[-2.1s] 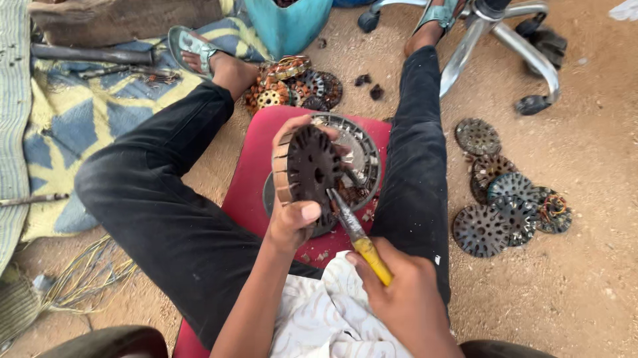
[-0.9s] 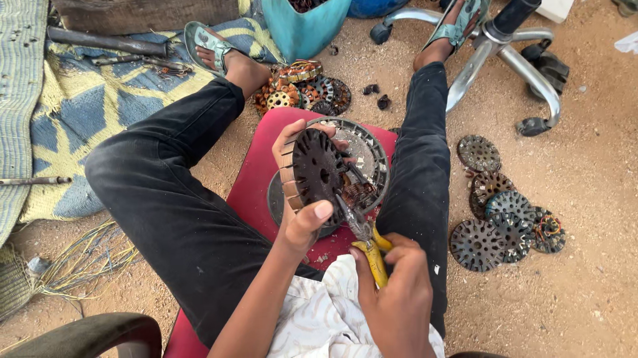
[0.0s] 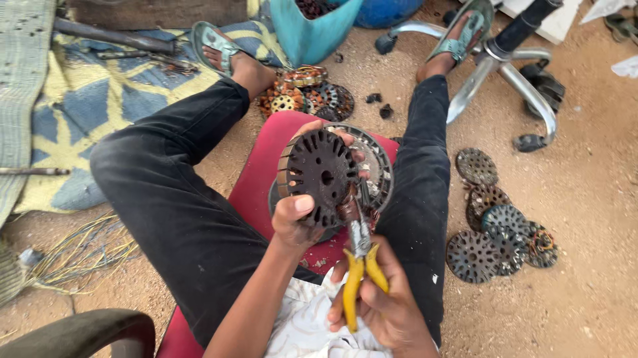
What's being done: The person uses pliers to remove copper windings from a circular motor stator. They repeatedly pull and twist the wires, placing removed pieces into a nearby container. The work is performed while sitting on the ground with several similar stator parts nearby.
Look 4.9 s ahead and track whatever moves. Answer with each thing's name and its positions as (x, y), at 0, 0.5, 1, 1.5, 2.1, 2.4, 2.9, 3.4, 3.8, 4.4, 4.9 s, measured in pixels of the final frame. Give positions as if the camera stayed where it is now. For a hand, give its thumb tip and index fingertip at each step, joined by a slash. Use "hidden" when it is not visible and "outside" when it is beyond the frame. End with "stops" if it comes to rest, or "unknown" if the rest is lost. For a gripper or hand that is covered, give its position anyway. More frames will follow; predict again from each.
yellow-handled pliers: (361, 251) (363, 227) (364, 200) (364, 204) (377, 225) (366, 249) (349, 286) (427, 257) (474, 268) (462, 268) (374, 261)
dark slotted stator core: (321, 177) (307, 173) (307, 185) (304, 186) (321, 173) (328, 178) (326, 177) (381, 160) (404, 148) (431, 183) (450, 207)
dark copper wire clump: (350, 209) (335, 187) (327, 186) (328, 191) (349, 196) (349, 210) (337, 237) (442, 216) (518, 238) (507, 233) hidden
left hand: (308, 200)/(338, 146) (280, 188)/(283, 127) (277, 203)/(259, 151) (295, 208)/(303, 158) (322, 214)/(278, 116) (318, 222)/(312, 121) (288, 210)/(323, 132) (378, 206)/(404, 118) (464, 123)/(448, 129) (504, 161)/(508, 177) (408, 161)/(390, 161)
right hand: (364, 284)/(353, 253) (348, 261)/(375, 227) (371, 208)/(388, 170) (370, 213)/(378, 183) (365, 229)/(380, 210) (348, 273)/(343, 249) (341, 343)/(339, 314) (410, 278)/(412, 264) (452, 266)/(457, 264) (433, 278)/(437, 268) (360, 265)/(348, 263)

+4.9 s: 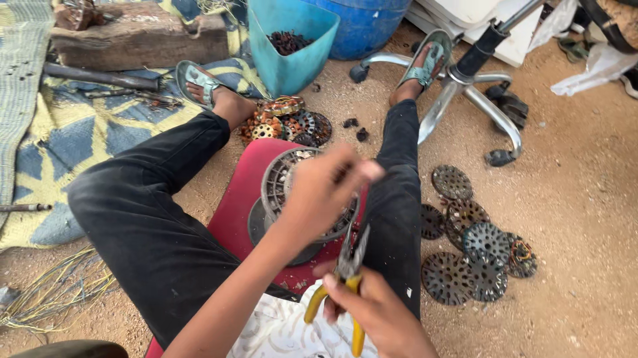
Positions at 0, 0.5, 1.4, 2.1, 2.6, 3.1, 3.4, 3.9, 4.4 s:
yellow-handled pliers: (347, 275) (361, 283) (396, 264) (390, 265) (386, 244) (386, 237) (387, 242) (387, 262) (384, 264)
stator with orange copper coils: (283, 104) (283, 104) (283, 104) (276, 109) (298, 101) (290, 120) (307, 129) (344, 129) (344, 129)
left hand: (368, 177)/(354, 178) (278, 50)/(278, 57) (275, 99)/(265, 98) (269, 109)/(256, 107) (290, 83)/(285, 88) (275, 96)/(277, 108) (307, 111)/(303, 120) (282, 142)/(288, 130) (273, 143)/(282, 130)
right hand: (332, 280)/(322, 279) (345, 287)/(334, 289) (386, 257)/(371, 269) (377, 260)/(364, 266) (379, 240)/(366, 243) (377, 231)/(365, 234) (379, 235)/(366, 239) (376, 253)/(363, 257) (374, 258)/(362, 261)

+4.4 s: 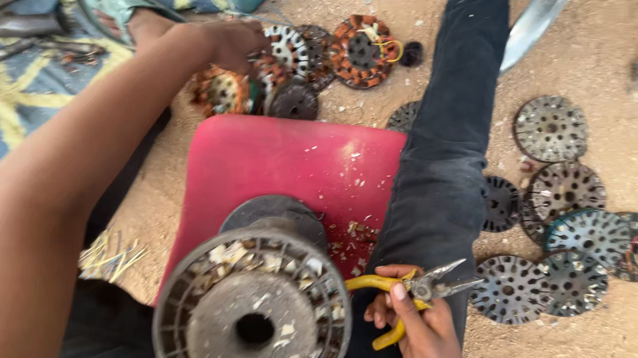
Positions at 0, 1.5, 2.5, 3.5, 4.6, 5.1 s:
yellow-handled pliers: (414, 289) (428, 323) outside outside (337, 345) (383, 343)
dark stator with brown windings: (292, 102) (276, 343) (287, 277) (279, 336) (283, 319) (299, 303)
left hand: (256, 84)/(270, 53) outside (267, 330)/(301, 253) (258, 357)/(302, 276) outside/(294, 328) (346, 357)/(259, 271)
right hand: (399, 286)/(384, 275) (409, 349)/(418, 305) outside outside outside/(338, 357) outside/(379, 355)

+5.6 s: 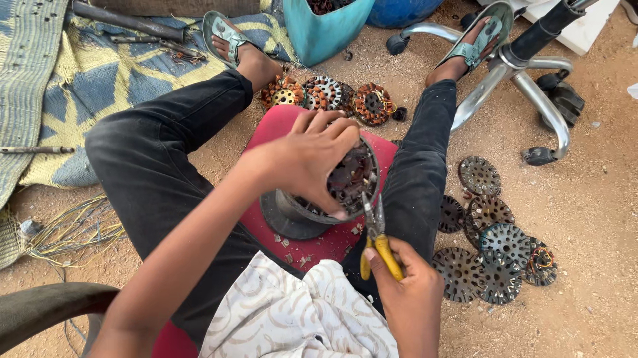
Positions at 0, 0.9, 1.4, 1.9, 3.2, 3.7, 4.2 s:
yellow-handled pliers: (377, 236) (384, 220) (372, 218) (367, 227) (369, 246) (365, 235) (372, 222)
left hand: (338, 212)/(355, 134) (379, 149)/(365, 147) (376, 143)/(358, 152) (358, 153)/(380, 136) (403, 160)/(395, 148) (378, 150)/(368, 132) (377, 145)/(363, 135)
right hand: (372, 249)/(381, 242) (382, 237)/(393, 224) (363, 227)/(378, 219) (351, 228)/(371, 232) (354, 248)/(355, 244) (370, 265)/(377, 236) (379, 238)/(381, 219)

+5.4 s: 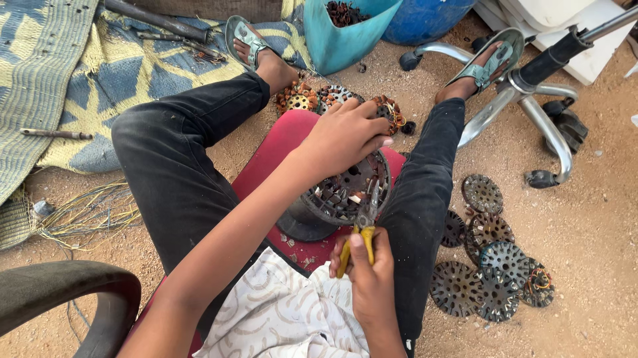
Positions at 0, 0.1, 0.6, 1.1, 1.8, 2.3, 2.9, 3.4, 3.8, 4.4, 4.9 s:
yellow-handled pliers: (364, 228) (368, 230) (372, 238) (401, 242) (408, 246) (360, 261) (415, 187) (405, 201) (394, 218) (375, 237) (367, 226)
small copper coil piece: hidden hidden (369, 205) (398, 207) (409, 211) (339, 223) (313, 187) (296, 165) hidden hidden hidden
left hand: (391, 141)/(385, 129) (397, 140)/(388, 128) (390, 148)/(382, 135) (396, 194)/(378, 175) (388, 237)/(380, 211) (381, 232)/(360, 226) (340, 204)/(311, 169) (319, 191)/(325, 146) (342, 153)/(343, 125) (380, 139)/(369, 132) (374, 134)/(360, 130)
right hand: (359, 236)/(353, 239) (370, 240)/(356, 242) (363, 251)/(353, 246) (381, 246)/(378, 244) (395, 253)/(386, 246) (346, 271)/(344, 261) (398, 197)/(400, 187) (396, 210)/(392, 195) (384, 229)/(385, 221) (378, 254)/(387, 233) (366, 236)/(378, 228)

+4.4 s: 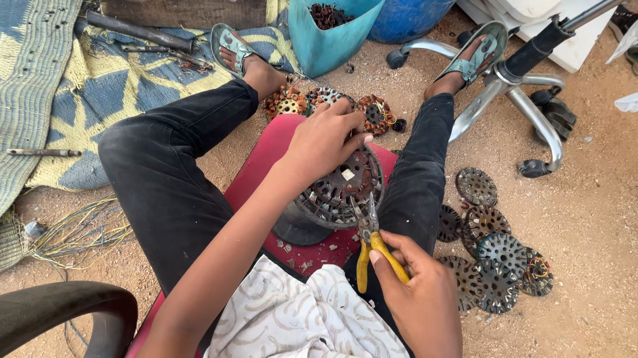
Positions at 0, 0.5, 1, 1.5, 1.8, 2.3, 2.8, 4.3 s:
yellow-handled pliers: (370, 237) (361, 227) (366, 213) (357, 218) (359, 222) (356, 227) (383, 237) (389, 238)
small copper coil piece: hidden (350, 188) (355, 192) (349, 191) (349, 191) (345, 193) (382, 201) hidden
right hand: (374, 253)/(382, 232) (360, 236)/(372, 227) (363, 225)/(374, 221) (349, 244)/(354, 228) (379, 253)/(336, 242) (345, 266)/(346, 255) (369, 259)/(379, 251) (391, 254)/(396, 235)

